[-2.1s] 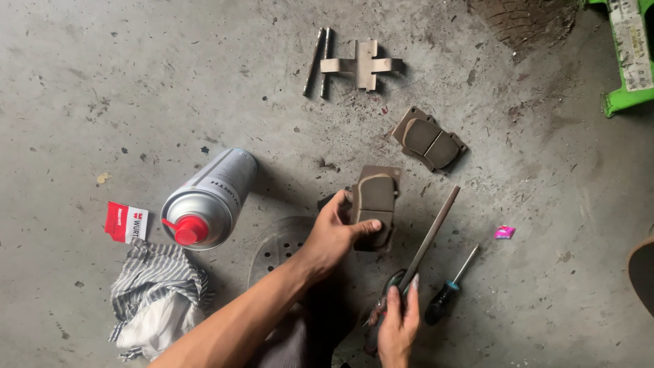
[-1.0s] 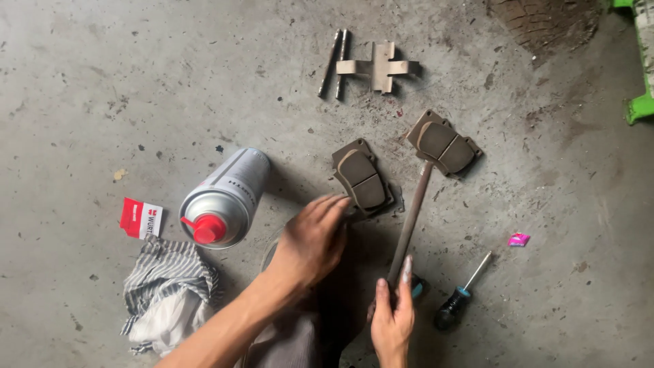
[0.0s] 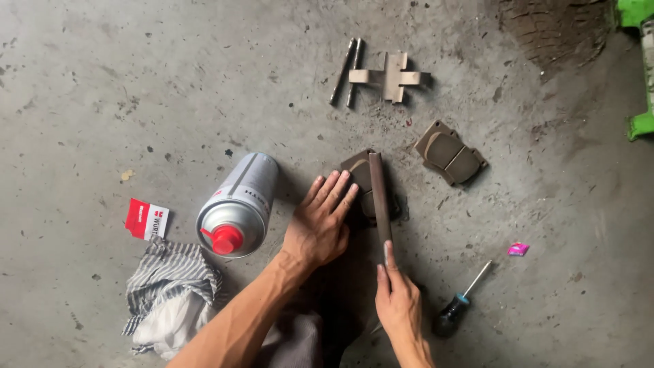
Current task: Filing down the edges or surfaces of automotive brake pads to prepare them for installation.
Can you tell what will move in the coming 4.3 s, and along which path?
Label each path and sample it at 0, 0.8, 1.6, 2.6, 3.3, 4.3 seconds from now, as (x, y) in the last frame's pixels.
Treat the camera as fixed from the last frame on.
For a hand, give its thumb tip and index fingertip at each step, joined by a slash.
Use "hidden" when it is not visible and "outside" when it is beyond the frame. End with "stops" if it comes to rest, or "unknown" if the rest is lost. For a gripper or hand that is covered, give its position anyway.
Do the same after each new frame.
brown brake pad: (366, 186) (371, 181) (367, 185) (372, 191) (363, 179) (375, 202)
long metal hand file: (385, 230) (370, 193) (371, 204) (369, 205) (377, 243) (369, 227)
left hand: (343, 224)/(354, 183) (340, 226)/(353, 185) (342, 227)/(354, 185) (342, 231)/(354, 188) (377, 242)/(383, 208) (351, 205)/(342, 167)
right hand: (379, 258)/(388, 230) (366, 250)/(375, 222) (363, 250)/(376, 223) (361, 251)/(375, 223) (374, 274)/(386, 257) (364, 269)/(374, 272)

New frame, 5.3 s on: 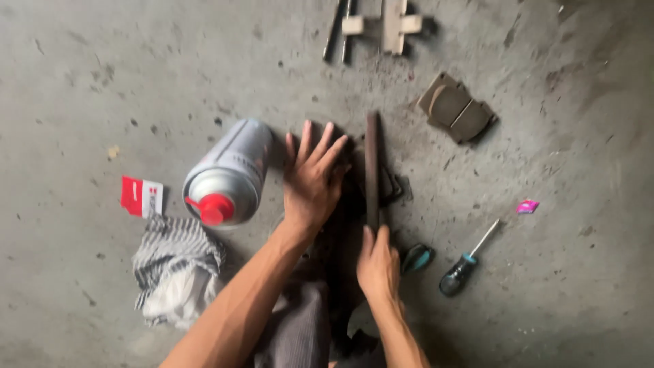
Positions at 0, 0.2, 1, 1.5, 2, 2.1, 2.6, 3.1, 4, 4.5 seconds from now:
brown brake pad: (368, 172) (367, 172) (367, 169) (369, 174) (369, 172) (367, 177) (367, 173) (374, 164) (380, 157) (376, 158)
long metal hand file: (373, 194) (382, 238) (378, 198) (379, 241) (378, 194) (375, 230) (376, 193) (422, 245) (415, 245) (409, 231)
left hand: (342, 174)/(340, 143) (346, 167)/(345, 143) (346, 173)/(346, 153) (347, 168)/(346, 146) (345, 173)/(345, 152) (347, 168)/(347, 146) (344, 173)/(343, 152) (370, 173)/(395, 150) (357, 174)/(369, 148) (358, 215)/(365, 180)
right hand: (367, 246)/(376, 249) (373, 254)/(385, 250) (368, 251)/(379, 253) (371, 257)/(384, 255) (368, 247)/(379, 243) (367, 248)/(377, 246) (368, 249)/(380, 246) (405, 281)/(397, 290) (405, 281)/(394, 290) (397, 274)/(392, 275)

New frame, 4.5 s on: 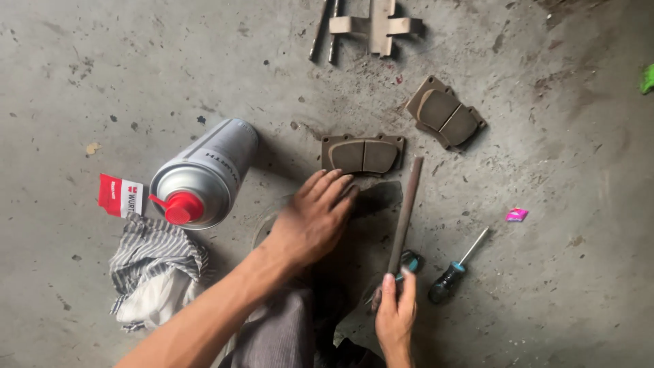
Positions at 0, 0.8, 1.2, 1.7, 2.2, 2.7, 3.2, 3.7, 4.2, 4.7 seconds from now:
long metal hand file: (402, 231) (368, 209) (381, 179) (377, 200) (378, 195) (381, 205) (387, 195) (385, 194) (374, 208) (395, 208)
left hand: (345, 213)/(351, 177) (349, 204)/(350, 162) (346, 208)/(351, 166) (347, 208)/(352, 165) (344, 207)/(350, 165) (345, 211)/(351, 169) (343, 211)/(351, 170) (345, 206)/(352, 164) (340, 199)/(347, 158) (348, 196)/(335, 169)
right hand: (389, 276)/(384, 276) (359, 239)/(370, 211) (367, 234)/(378, 204) (367, 233)/(381, 205) (365, 231)/(377, 203) (367, 241)/(380, 220) (368, 245)/(378, 225) (368, 235)/(379, 216) (368, 233)/(376, 213) (379, 254)/(395, 234)

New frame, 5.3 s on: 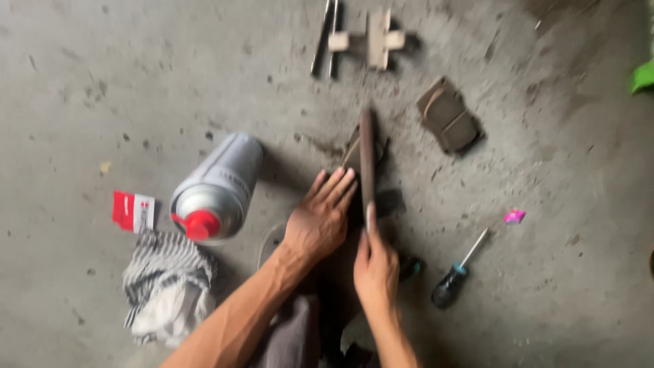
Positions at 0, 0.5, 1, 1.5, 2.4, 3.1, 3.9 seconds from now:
brown brake pad: (360, 153) (361, 158) (364, 163) (363, 166) (366, 166) (366, 163) (369, 159)
long metal hand file: (368, 186) (373, 180) (376, 196) (374, 216) (381, 195) (374, 220) (395, 231)
left hand: (345, 215)/(354, 185) (345, 216)/(353, 187) (343, 215)/(352, 188) (343, 214)/(353, 188) (343, 219)/(353, 193) (345, 212)/(353, 186) (354, 193)/(389, 133)
right hand: (365, 236)/(374, 208) (362, 232)/(373, 204) (364, 239)/(377, 215) (364, 241)/(376, 217) (366, 247)/(378, 223) (364, 246)/(376, 223) (377, 271)/(394, 249)

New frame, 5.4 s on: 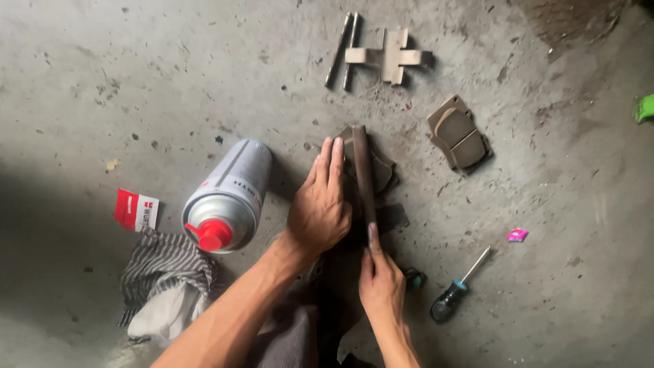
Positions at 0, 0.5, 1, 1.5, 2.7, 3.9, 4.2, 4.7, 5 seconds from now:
brown brake pad: (368, 162) (374, 162) (367, 164) (361, 159) (374, 176) (387, 234) (391, 230) (385, 221) (387, 224)
long metal hand file: (368, 202) (373, 186) (421, 243) (439, 255) (450, 256) (465, 260) stops
left hand: (347, 199)/(340, 150) (348, 202)/(338, 151) (352, 188)/(350, 138) (369, 173)/(387, 143) (367, 199)/(379, 165) (324, 227)/(329, 208) (364, 247)/(369, 224) (369, 234)/(374, 202) (375, 253)/(367, 208)
right hand: (367, 240)/(376, 209) (368, 243)/(374, 212) (399, 278)/(414, 255) (427, 288)/(458, 272) (423, 287)/(446, 267) (433, 257)/(446, 235) (408, 253)/(425, 235) (397, 253)/(402, 233) (399, 251)/(407, 237)

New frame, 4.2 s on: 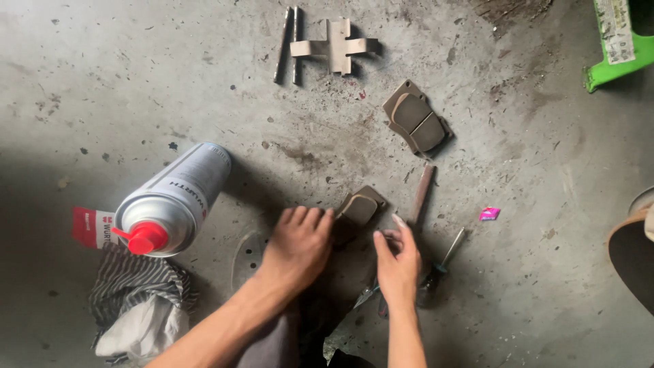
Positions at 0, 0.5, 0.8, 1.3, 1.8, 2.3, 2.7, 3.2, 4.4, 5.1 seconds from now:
brown brake pad: (356, 214) (352, 207) (354, 209) (341, 208) (347, 213) (353, 216) (356, 218) (354, 235) (360, 246) (354, 207)
left hand: (324, 232)/(326, 207) (332, 220)/(332, 187) (339, 237)/(325, 194) (335, 241)/(335, 201) (334, 249)/(329, 193) (344, 257)/(328, 193) (343, 255)/(328, 193) (340, 266)/(338, 203) (332, 278)/(354, 236) (335, 267)/(333, 209)
right hand: (375, 234)/(391, 215) (364, 236)/(369, 216) (368, 234)/(376, 220) (352, 227)/(378, 220) (399, 216)/(408, 197) (388, 219)/(391, 193) (385, 222)/(391, 197) (382, 221)/(386, 197) (370, 213)/(367, 185) (369, 192)/(369, 172)

